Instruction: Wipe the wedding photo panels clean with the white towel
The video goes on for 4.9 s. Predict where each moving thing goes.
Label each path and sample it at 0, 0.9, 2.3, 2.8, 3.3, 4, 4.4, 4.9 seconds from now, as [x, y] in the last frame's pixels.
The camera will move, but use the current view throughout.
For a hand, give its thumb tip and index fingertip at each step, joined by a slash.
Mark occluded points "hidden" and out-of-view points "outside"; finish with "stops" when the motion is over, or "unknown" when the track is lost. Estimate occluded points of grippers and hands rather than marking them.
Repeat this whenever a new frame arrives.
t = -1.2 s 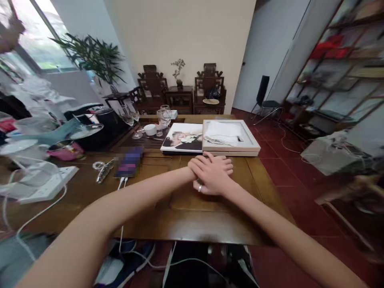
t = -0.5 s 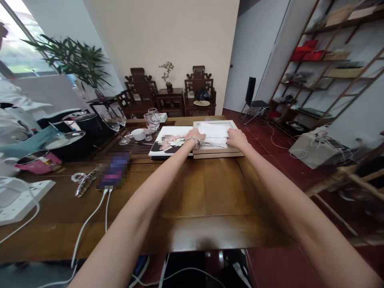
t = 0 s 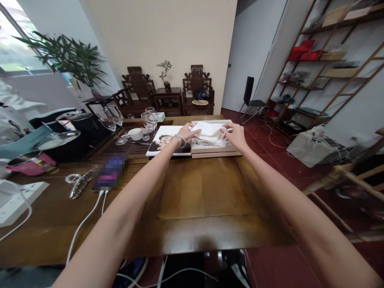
white folded towel: [209, 133] [209, 134] [224, 125] [207, 174] [214, 156] [219, 171] [225, 174] [241, 174]
left hand: [201, 131]/[196, 127] [198, 127]/[201, 125] [209, 123]/[210, 114] [202, 181]/[198, 156] [207, 171]/[210, 153] [232, 178]/[233, 179] [240, 208]/[243, 201] [163, 159]/[161, 156]
right hand: [222, 130]/[221, 130] [222, 135]/[219, 137] [232, 123]/[226, 124] [214, 179]/[213, 161] [211, 182]/[223, 159] [242, 173]/[238, 171] [233, 173]/[240, 169] [246, 185]/[235, 185]

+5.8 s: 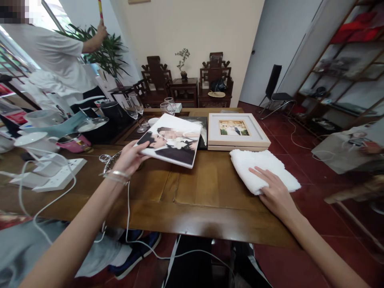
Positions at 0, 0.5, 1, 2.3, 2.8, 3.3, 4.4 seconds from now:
white folded towel: [262, 170] [264, 169] hidden [236, 165] [236, 194] [235, 190] [232, 178]
white wedding portrait panel: [172, 139] [179, 196] [209, 183] stops
left hand: [151, 143]/[149, 142] [151, 171]/[153, 174] [187, 161]/[186, 162] [195, 176]/[195, 163] stops
right hand: [262, 189]/[264, 201] [266, 185]/[254, 178] unknown

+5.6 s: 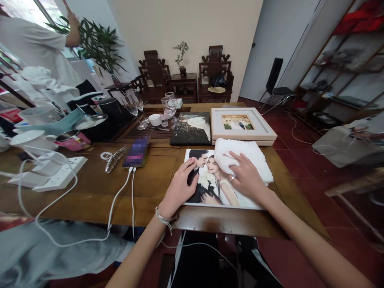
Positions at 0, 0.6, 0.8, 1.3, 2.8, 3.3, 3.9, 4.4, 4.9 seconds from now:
white folded towel: [242, 160] [241, 171] [252, 163] [231, 184] [240, 193] [251, 180] [247, 162] [248, 173] [258, 200]
right hand: [229, 173]/[226, 174] [231, 188]/[229, 190] [239, 174]/[240, 178] [228, 210]/[224, 211] [235, 220]/[233, 224] [238, 195]/[236, 197] [242, 177]/[242, 180] [252, 193]/[245, 197] [267, 228]/[256, 232]

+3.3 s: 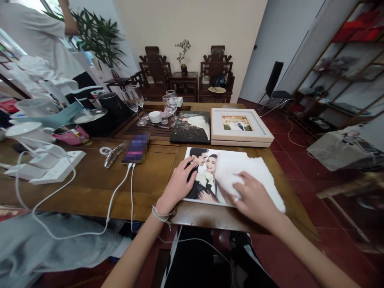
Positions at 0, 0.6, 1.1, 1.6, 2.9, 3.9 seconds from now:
white folded towel: [247, 179] [244, 162] [245, 172] [254, 198] [219, 157] [214, 192]
left hand: [195, 172]/[201, 163] [196, 172]/[200, 163] [196, 172]/[201, 163] [196, 172]/[200, 160] [193, 170]/[200, 160] [181, 160]/[189, 152]
right hand: [234, 193]/[233, 195] [239, 176]/[239, 178] [248, 191]/[241, 195] [260, 224]/[250, 227] [209, 172]/[206, 172] [207, 226]/[203, 225]

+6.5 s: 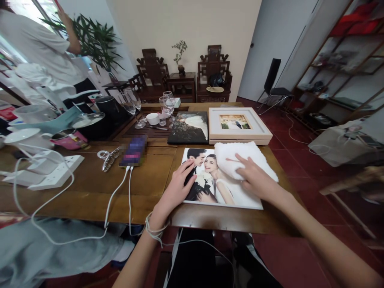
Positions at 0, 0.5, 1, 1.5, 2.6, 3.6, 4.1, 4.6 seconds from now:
white folded towel: [244, 162] [250, 207] [239, 169] [234, 163] [232, 166] [224, 181] [242, 159] [225, 198]
right hand: [249, 181]/[236, 183] [257, 243]/[234, 239] [236, 192]/[223, 191] [236, 184]/[220, 182] [221, 189]/[216, 188] [216, 206]/[208, 207] [229, 168]/[224, 166] [219, 226]/[209, 230]

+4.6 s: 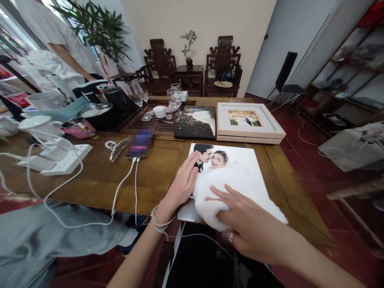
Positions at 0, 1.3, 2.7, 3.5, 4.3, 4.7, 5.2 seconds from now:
white folded towel: [234, 197] [250, 153] [258, 197] [255, 201] [251, 198] [247, 153] [251, 183]
left hand: [197, 168]/[202, 154] [202, 173]/[206, 160] [205, 174]/[206, 159] stops
right hand: [227, 225]/[216, 227] [245, 160]/[252, 166] [259, 221]/[257, 226] [258, 230]/[258, 235] [258, 228]/[261, 239] [245, 170]/[237, 169] [260, 211]/[245, 216]

